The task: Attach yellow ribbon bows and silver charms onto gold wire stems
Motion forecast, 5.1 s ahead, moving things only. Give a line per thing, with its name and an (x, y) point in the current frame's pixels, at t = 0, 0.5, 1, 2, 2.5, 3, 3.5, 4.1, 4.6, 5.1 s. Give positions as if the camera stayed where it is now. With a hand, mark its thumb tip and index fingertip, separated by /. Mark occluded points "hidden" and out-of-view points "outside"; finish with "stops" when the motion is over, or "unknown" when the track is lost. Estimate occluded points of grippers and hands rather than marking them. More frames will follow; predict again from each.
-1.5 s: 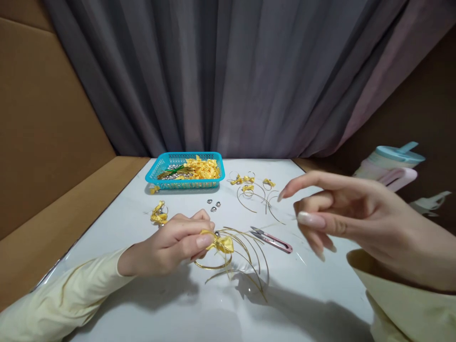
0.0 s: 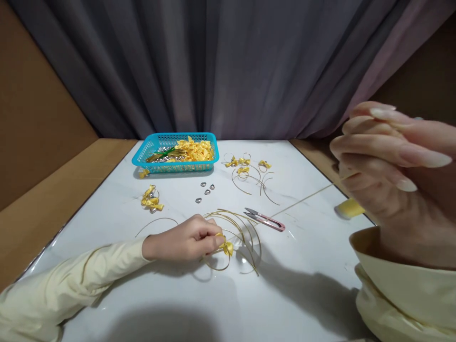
yellow ribbon bow with silver charm on gold wire hoop: (225, 247) (228, 237) (222, 233) (225, 240) (225, 249) (224, 250) (224, 251) (222, 245) (223, 245) (218, 215)
needle with thin yellow thread: (306, 199) hidden hidden (240, 233) (240, 236) (241, 239) (240, 240) (239, 213) (235, 210) (275, 184)
left hand: (224, 240)/(202, 250) (221, 229)/(204, 255) (220, 228)/(206, 259) (216, 239)/(201, 256) (216, 246)/(197, 256) (218, 252)/(201, 265) (218, 256)/(202, 270) (223, 237)/(211, 253) (224, 236)/(214, 255) (218, 216)/(218, 241)
right hand: (363, 134)/(395, 124) (245, 197)/(240, 207) (226, 244)/(231, 248) (245, 238)/(239, 232) (254, 229)/(254, 245) (225, 266)/(237, 270) (230, 264)/(230, 262) (244, 202)/(240, 206) (247, 187)/(242, 184) (278, 174)/(278, 167)

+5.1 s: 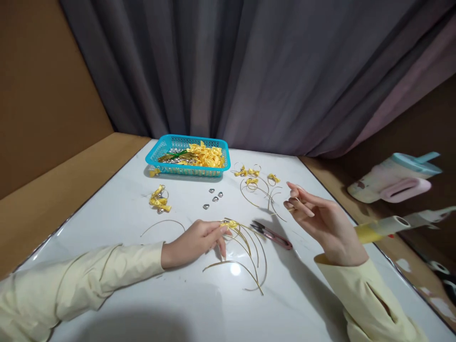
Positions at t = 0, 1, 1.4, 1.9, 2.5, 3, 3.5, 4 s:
yellow ribbon bow with silver charm on gold wire hoop: (229, 225) (232, 225) (234, 228) (230, 229) (231, 242) (235, 240) (235, 257) (231, 237)
needle with thin yellow thread: (291, 201) hidden hidden hidden hidden (245, 243) hidden hidden
left hand: (230, 227)/(226, 253) (231, 229)/(222, 262) (235, 231)/(223, 264) (231, 234)/(214, 258) (227, 246)/(211, 263) (230, 245)/(208, 254) (230, 264)/(214, 283) (228, 242)/(204, 253)
right hand: (296, 192)/(296, 185) (237, 241)/(234, 254) (237, 245)/(229, 252) (235, 239)/(238, 234) (237, 250)/(243, 261) (245, 240)/(254, 249) (234, 240)/(241, 252) (238, 258)/(252, 268)

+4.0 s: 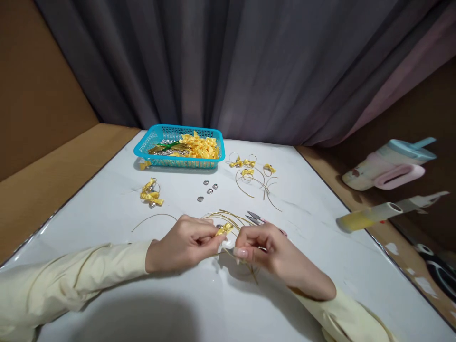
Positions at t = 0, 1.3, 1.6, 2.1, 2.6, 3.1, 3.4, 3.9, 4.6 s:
yellow ribbon bow with silver charm on gold wire hoop: (224, 230) (224, 218) (225, 219) (230, 220) (227, 220) (230, 235) (227, 248) (225, 247) (231, 252)
needle with thin yellow thread: hidden hidden hidden hidden hidden (247, 241) (250, 233) (256, 220) (263, 202)
left hand: (222, 234)/(196, 247) (224, 221)/(200, 243) (226, 221)/(201, 247) (232, 219)/(212, 243) (229, 221)/(204, 245) (228, 239)/(202, 254) (229, 251)/(205, 262) (227, 249)/(203, 264) (231, 255)/(205, 268)
right hand: (231, 251)/(246, 260) (225, 240)/(226, 243) (230, 240)/(224, 243) (228, 244)/(222, 249) (226, 235)/(230, 247) (242, 221)/(250, 209) (231, 235)/(234, 218) (229, 233)/(235, 217) (259, 209)/(275, 199)

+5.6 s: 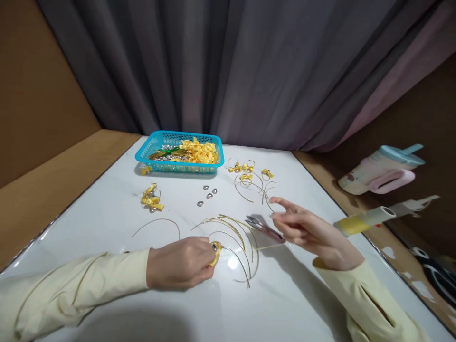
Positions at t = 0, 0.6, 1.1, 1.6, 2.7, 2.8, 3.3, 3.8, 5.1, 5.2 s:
yellow ribbon bow with silver charm on gold wire hoop: (216, 253) (205, 244) (202, 254) (201, 268) (207, 237) (207, 236) (209, 232) stops
pink thread snips: (266, 229) (266, 229) (266, 229) (266, 229) (235, 248) (230, 242) (223, 235) (222, 236) (259, 229) (263, 228)
needle with thin yellow thread: (268, 246) (246, 248) (245, 217) (245, 200) hidden hidden hidden hidden hidden hidden
left hand: (214, 259)/(200, 277) (204, 257)/(190, 275) (210, 265)/(189, 256) (216, 254)/(222, 252) (210, 228)/(219, 218) (210, 226)/(217, 216) (210, 221)/(213, 209) (211, 222)/(216, 211) (200, 235)/(207, 227) (208, 235)/(210, 233)
right hand: (272, 216)/(272, 202) (265, 241)/(271, 231) (267, 171)/(275, 167) (249, 178)/(257, 178) (227, 245)/(231, 258) (222, 244)/(228, 256) (217, 237)/(226, 253) (216, 237)/(222, 251) (233, 238)/(235, 230) (223, 239)/(220, 239)

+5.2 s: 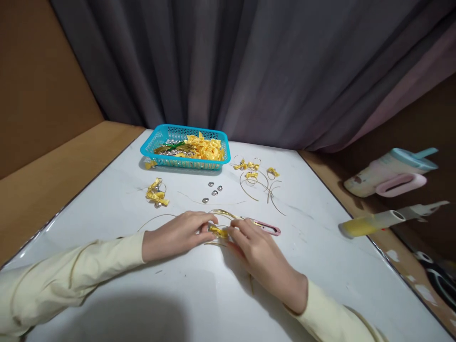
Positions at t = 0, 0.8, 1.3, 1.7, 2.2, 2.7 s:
left hand: (216, 234)/(218, 232) (228, 239)/(224, 240) (225, 235)/(225, 233) (222, 236)/(218, 233) (221, 241)/(218, 238) (217, 238)/(219, 235)
right hand: (231, 239)/(228, 238) (238, 223)/(234, 230) (233, 228)/(235, 237) (237, 230)/(239, 234) (240, 232)/(240, 238) (238, 234)/(239, 242)

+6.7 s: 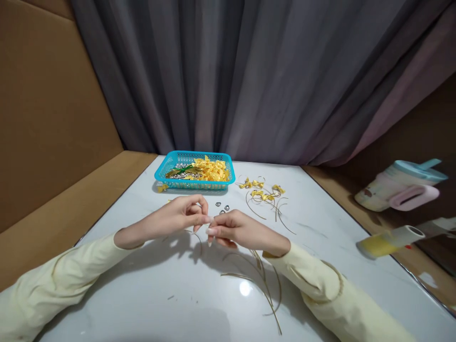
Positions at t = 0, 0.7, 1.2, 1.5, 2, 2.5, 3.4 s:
needle with thin yellow thread: (209, 222) (230, 222) (230, 207) (229, 208) (225, 216) (222, 215) (222, 211)
left hand: (213, 214)/(204, 217) (240, 243)/(242, 253) (228, 206)/(222, 224) (221, 195)/(229, 205) (230, 223)/(225, 238) (227, 205)/(218, 223) (227, 202)/(220, 218)
right hand: (205, 230)/(207, 243) (242, 185)/(233, 174) (236, 194)/(237, 198) (232, 207)/(232, 220) (228, 215)/(226, 228) (222, 218)/(231, 235) (221, 213)/(229, 230)

